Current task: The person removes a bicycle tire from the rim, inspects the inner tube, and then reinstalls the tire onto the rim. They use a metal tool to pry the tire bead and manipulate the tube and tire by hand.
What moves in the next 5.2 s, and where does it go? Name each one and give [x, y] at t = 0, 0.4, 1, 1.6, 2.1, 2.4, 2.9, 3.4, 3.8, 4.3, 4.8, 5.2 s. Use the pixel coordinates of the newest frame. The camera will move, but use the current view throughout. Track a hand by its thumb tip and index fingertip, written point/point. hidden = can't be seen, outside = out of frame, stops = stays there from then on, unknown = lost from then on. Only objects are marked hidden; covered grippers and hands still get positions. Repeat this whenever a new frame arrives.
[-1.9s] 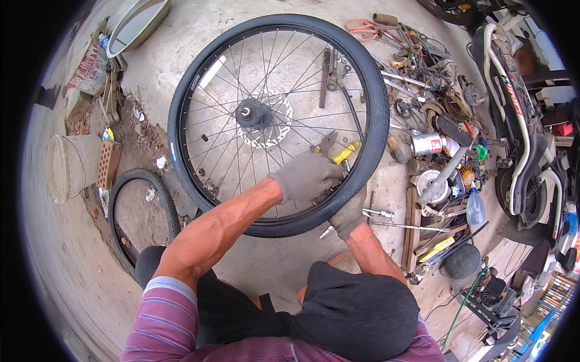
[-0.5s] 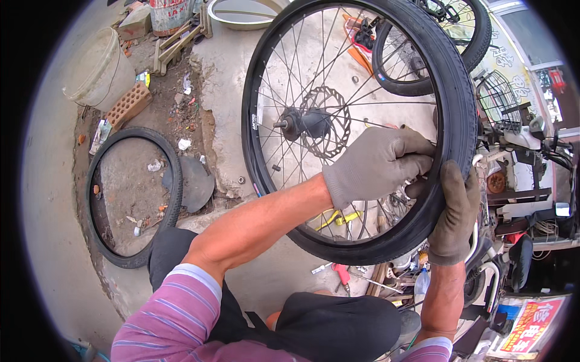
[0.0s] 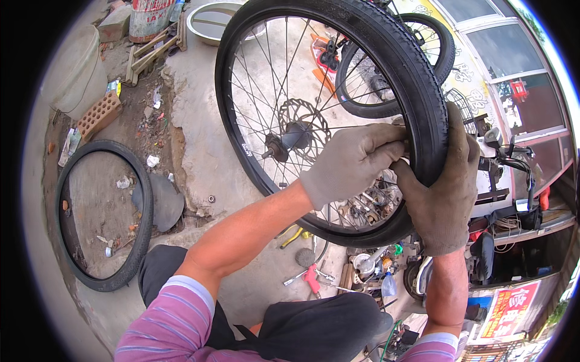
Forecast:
bicycle wheel with black tire: [328, 122] [323, 119] [339, 179] [338, 180] [332, 192] [326, 188] [307, 177] [269, 181] [255, 181] [190, 198] [176, 189] [190, 192]
left hand: [397, 149]/[406, 136] [405, 153]/[406, 123] [399, 174]/[411, 144] [398, 192]/[424, 162] [396, 159]/[406, 131] [385, 149]/[394, 120] [332, 102]/[334, 61] [313, 93]/[304, 51] [294, 88]/[281, 50] [205, 91]/[203, 53] [212, 93]/[210, 51] [244, 108]/[244, 72]
right hand: [408, 161]/[455, 103] [434, 138]/[466, 92] [431, 151]/[439, 125] [434, 165]/[442, 136] [423, 147]/[427, 116] [441, 142]/[441, 111] [366, 121]/[340, 97] [310, 121]/[295, 97] [306, 127]/[297, 102] [212, 150]/[213, 104] [225, 77]/[213, 71] [231, 81]/[213, 83]

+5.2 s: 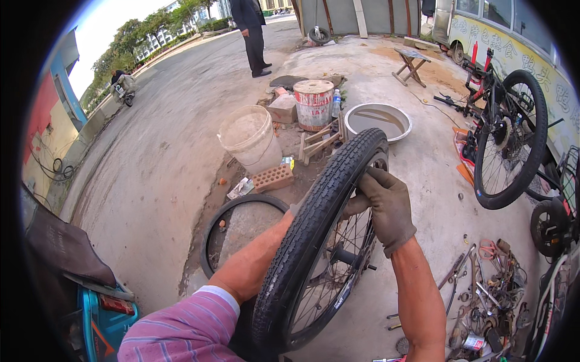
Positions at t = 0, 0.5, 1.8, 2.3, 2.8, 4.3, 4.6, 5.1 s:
bicycle wheel with black tire: [324, 240] [327, 240] [322, 236] [327, 237] [326, 244] [315, 220] stops
left hand: [373, 195]/[374, 169] [360, 175]/[366, 168] [371, 185]/[381, 168] [360, 173]/[371, 154] [373, 178]/[383, 152] [324, 173]/[338, 160] [334, 172]/[342, 161] [340, 169]/[346, 151]
right hand: [358, 175]/[351, 175] [368, 169]/[361, 172] [371, 176]/[362, 178] [378, 178]/[368, 177] [390, 186]/[379, 187] [353, 163]/[352, 160] [354, 167]/[350, 166] [356, 174]/[355, 172]

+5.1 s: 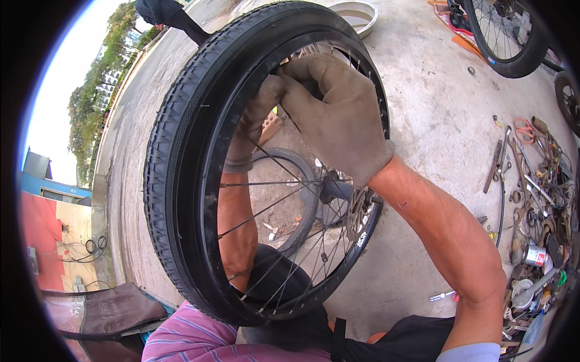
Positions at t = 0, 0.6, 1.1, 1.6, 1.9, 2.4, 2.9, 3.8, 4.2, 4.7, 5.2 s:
bicycle wheel with black tire: [269, 167] [276, 176] [286, 181] [283, 181] [282, 181] [291, 193] [364, 156] [401, 76] [390, 73] [385, 68] [391, 70]
left hand: [267, 89]/[267, 63] [255, 102]/[261, 76] [250, 101]/[262, 74] [264, 104]/[271, 76] [265, 108]/[270, 80] [279, 108]/[277, 80] [375, 136]/[323, 18] outside outside outside [306, 9]/outside
right hand: [280, 83]/[283, 81] [297, 95]/[298, 93] [306, 100]/[307, 96] [305, 89]/[309, 89] [303, 87]/[307, 84] [307, 88]/[309, 90] outside/[363, 17] [522, 82]/[503, 16] [483, 45]/[496, 20] [477, 33]/[490, 18] [495, 45]/[508, 26]

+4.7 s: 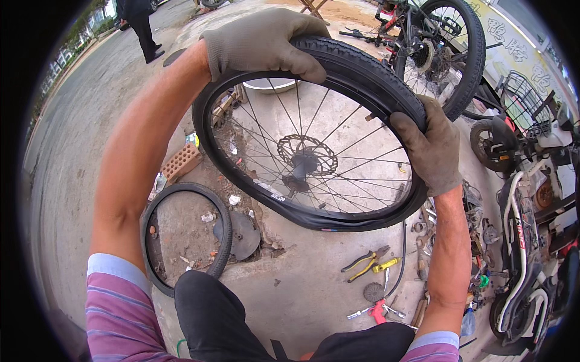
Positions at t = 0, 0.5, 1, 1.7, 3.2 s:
bicycle wheel with black tire: [310, 138] [314, 137] [314, 139] [331, 147] [379, 143]
left hand: [313, 75]/[310, 49] [262, 72]/[258, 53] [237, 86]/[236, 72] [225, 127]/[228, 115] [362, 72]/[334, 31]
right hand: [390, 116]/[408, 100] [402, 123]/[422, 105] [402, 145]/[432, 115] [437, 163]/[461, 148] [466, 158]/[473, 129]

